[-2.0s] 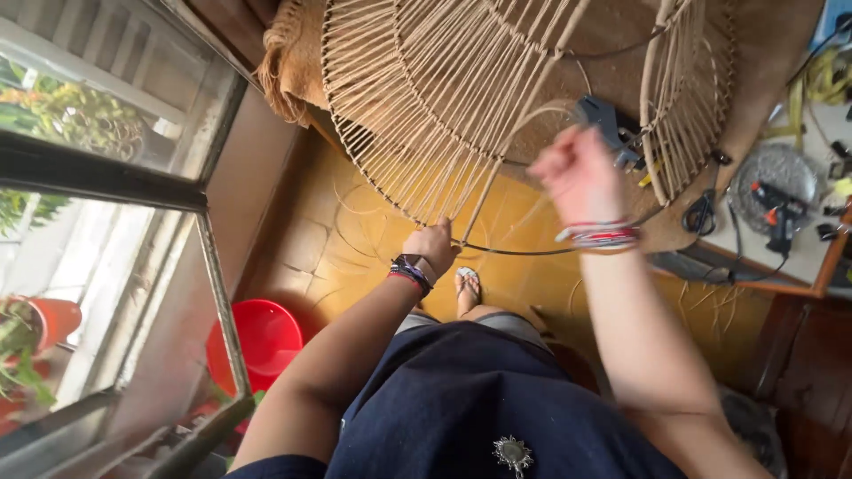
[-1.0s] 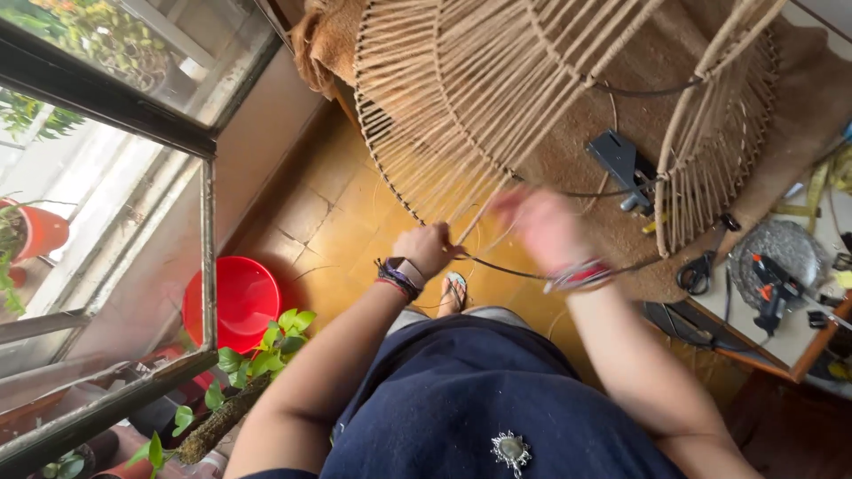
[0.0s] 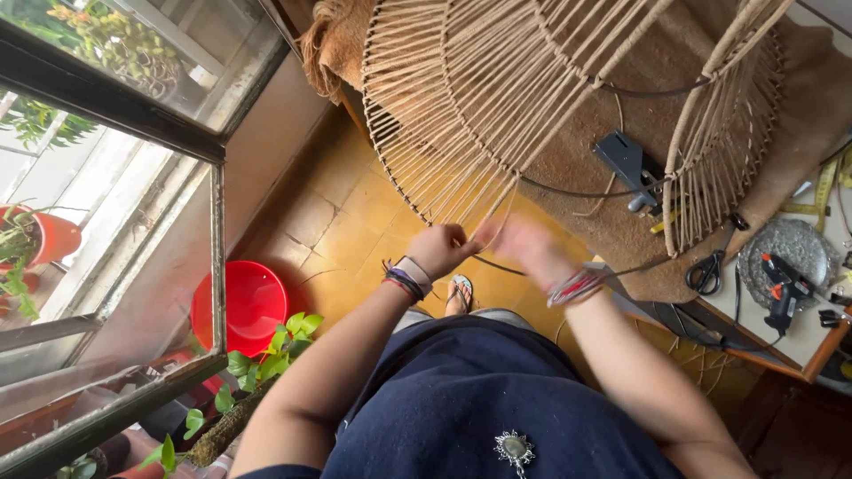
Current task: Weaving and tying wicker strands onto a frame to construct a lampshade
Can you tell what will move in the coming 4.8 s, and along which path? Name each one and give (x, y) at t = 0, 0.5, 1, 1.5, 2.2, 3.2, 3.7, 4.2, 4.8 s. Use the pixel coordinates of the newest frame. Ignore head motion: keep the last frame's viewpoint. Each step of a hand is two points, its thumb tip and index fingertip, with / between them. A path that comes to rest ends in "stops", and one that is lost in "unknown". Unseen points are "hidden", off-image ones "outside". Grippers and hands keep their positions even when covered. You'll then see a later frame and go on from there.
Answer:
long tan wicker strand: (495, 232) (514, 211) (471, 236) (446, 253) (445, 243) (474, 227) (437, 262) (430, 269) (434, 277)
left hand: (475, 245)/(464, 248) (465, 244)/(457, 243) (466, 243)/(461, 248) (448, 248)/(445, 250) (449, 248)/(452, 244) (474, 221)/(476, 202) (433, 264)/(442, 274) (438, 286)/(426, 285) (435, 291)/(428, 304)
right hand: (499, 243)/(494, 241) (498, 213)/(492, 218) (511, 218)/(492, 214) (480, 297)/(481, 299) (479, 271)/(465, 273) (461, 239)/(460, 241) (480, 311)/(471, 314) (458, 318)/(451, 311) (457, 293)/(452, 281)

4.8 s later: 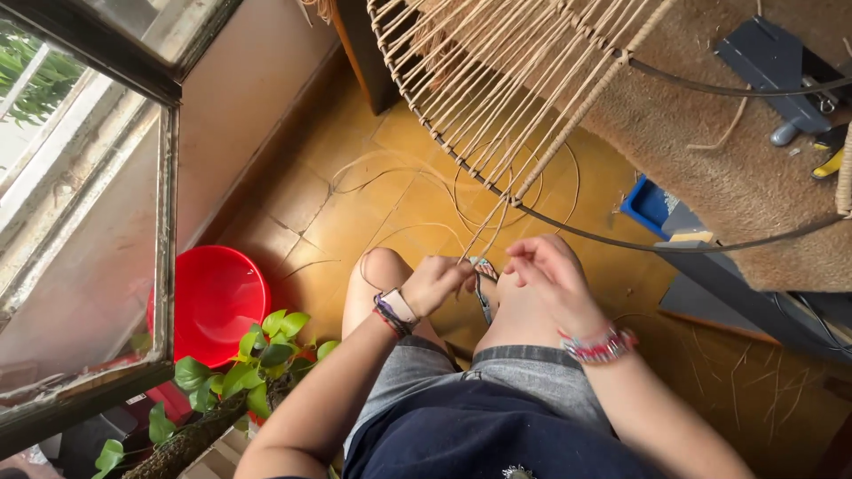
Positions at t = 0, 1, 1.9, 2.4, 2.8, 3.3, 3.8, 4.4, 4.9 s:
long tan wicker strand: (473, 247) (474, 258) (465, 246) (466, 244) (467, 240) (468, 243) (466, 240) (526, 152) (609, 51)
left hand: (476, 269)/(463, 291) (480, 279)/(459, 295) (474, 275)/(450, 285) (474, 266)/(452, 277) (473, 266)/(455, 272) (474, 265)/(462, 272) (465, 256)/(469, 269) (521, 136)/(513, 136) (616, 38)/(611, 43)
right hand: (520, 266)/(508, 249) (482, 323)/(487, 324) (513, 267)/(494, 294) (545, 274)/(514, 258) (559, 263)/(528, 244) (543, 281)/(529, 293) (499, 308)/(473, 281) (536, 148)/(527, 153) outside/(654, 6)

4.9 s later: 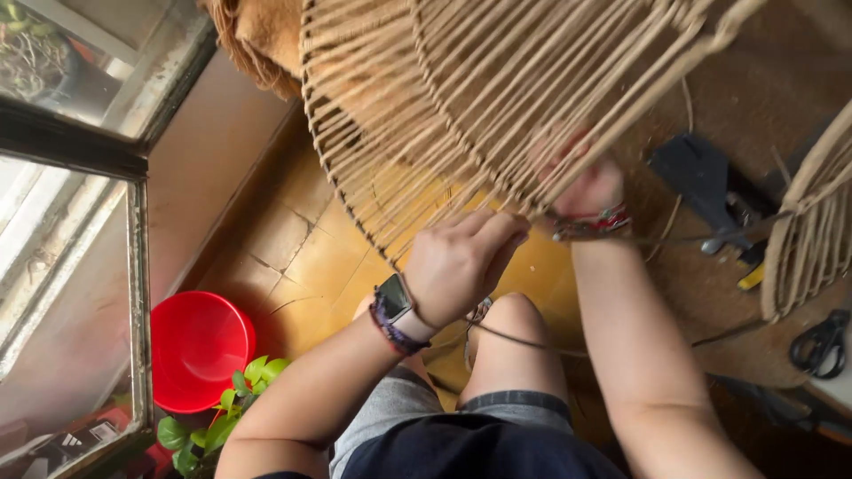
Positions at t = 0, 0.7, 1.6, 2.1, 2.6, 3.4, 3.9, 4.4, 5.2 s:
long tan wicker strand: (530, 213) (555, 204) (468, 335) (499, 352) (625, 217) (520, 322) (498, 313) (669, 151) (457, 398)
left hand: (521, 238)/(519, 236) (578, 203)/(556, 209) (484, 349)/(454, 324) (466, 368)/(441, 330) (454, 372)/(437, 328) (482, 349)/(470, 354) (475, 332)/(484, 358) (480, 331)/(483, 349) (468, 338)/(480, 349)
right hand: (591, 135)/(580, 150) (564, 165)/(564, 156) (512, 343)/(484, 330) (556, 333)/(537, 298) (630, 334)/(578, 332) (501, 402)/(490, 390) (513, 330)/(483, 344) (662, 254)/(634, 327) (488, 416)/(487, 410)

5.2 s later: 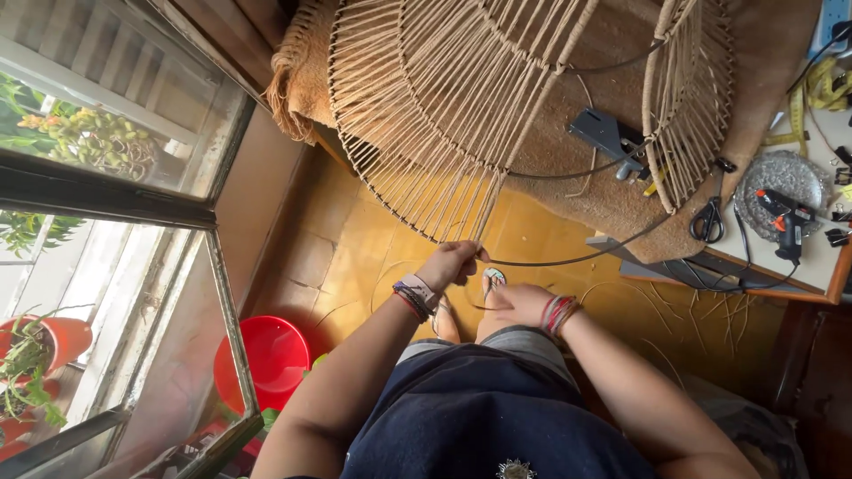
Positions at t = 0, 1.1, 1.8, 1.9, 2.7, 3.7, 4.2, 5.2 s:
long tan wicker strand: (479, 290) (475, 233) (489, 189) (492, 175) (563, 48) (545, 145) (531, 171) (637, 47)
left hand: (477, 251)/(485, 257) (464, 253)/(476, 229) (466, 237)/(476, 213) (458, 244)/(467, 211) (578, 19)/(564, 17) (525, 157)/(518, 158) (536, 166)/(548, 184) (517, 179)/(502, 171)
right hand: (499, 298)/(499, 298) (540, 218)/(529, 215) (498, 144)/(498, 148) (508, 132)/(507, 137) (542, 59)/(539, 67) (582, 204)/(577, 205) (531, 264)/(538, 265) (656, 98)/(634, 127)

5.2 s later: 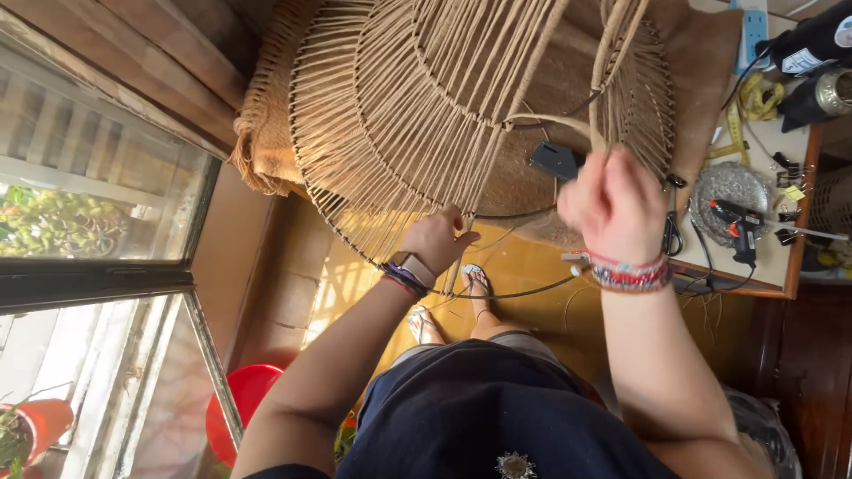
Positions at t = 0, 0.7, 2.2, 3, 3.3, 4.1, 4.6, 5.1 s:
long tan wicker strand: (566, 121) (488, 199) (495, 227) (511, 304) (488, 186) (486, 159) (542, 15) outside
left hand: (476, 236)/(462, 228) (470, 227)/(473, 229) (495, 232)/(503, 234) (470, 234)/(470, 196) (465, 229)/(480, 204) (484, 208)/(478, 185) outside outside
right hand: (584, 179)/(569, 205) (506, 236)/(522, 264) (512, 301)/(517, 313) (530, 196)/(513, 189) (490, 169)/(488, 158) (503, 99)/(494, 104) (467, 21)/(454, 30) (477, 51)/(460, 51)

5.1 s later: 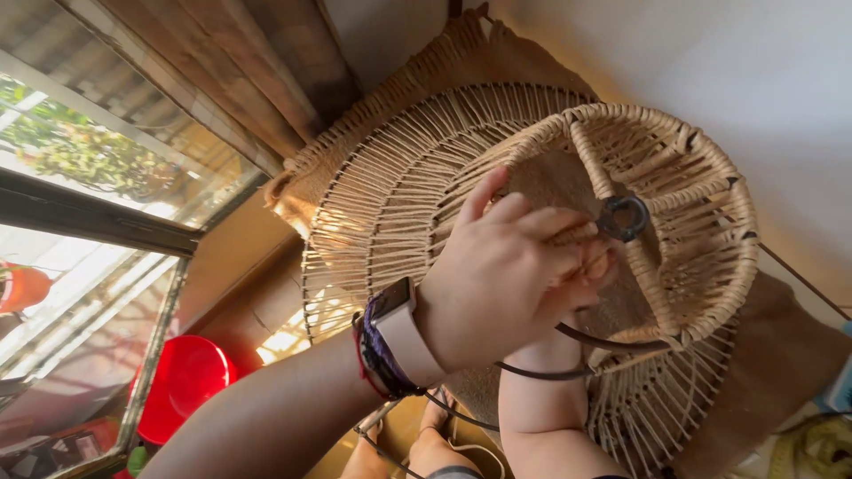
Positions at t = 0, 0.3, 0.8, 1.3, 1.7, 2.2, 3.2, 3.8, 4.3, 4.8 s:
long tan wicker strand: (592, 259) (586, 277) (551, 371) (498, 458) (472, 464) (387, 435) (440, 447) (385, 452) (418, 457) outside
left hand: (599, 295)/(591, 266) (593, 309)/(558, 324) (426, 461)/(428, 459) (355, 466)/(368, 459) (391, 477)/(396, 438) (374, 476)/(376, 440) (383, 471)/(387, 472) (375, 452)/(375, 466) (359, 456)/(359, 470) (367, 467)/(365, 450)
right hand: (498, 255)/(484, 243) (503, 325)/(491, 298) (537, 378)/(529, 364) outside outside/(384, 467) outside/(380, 473) outside outside/(370, 463) outside outside

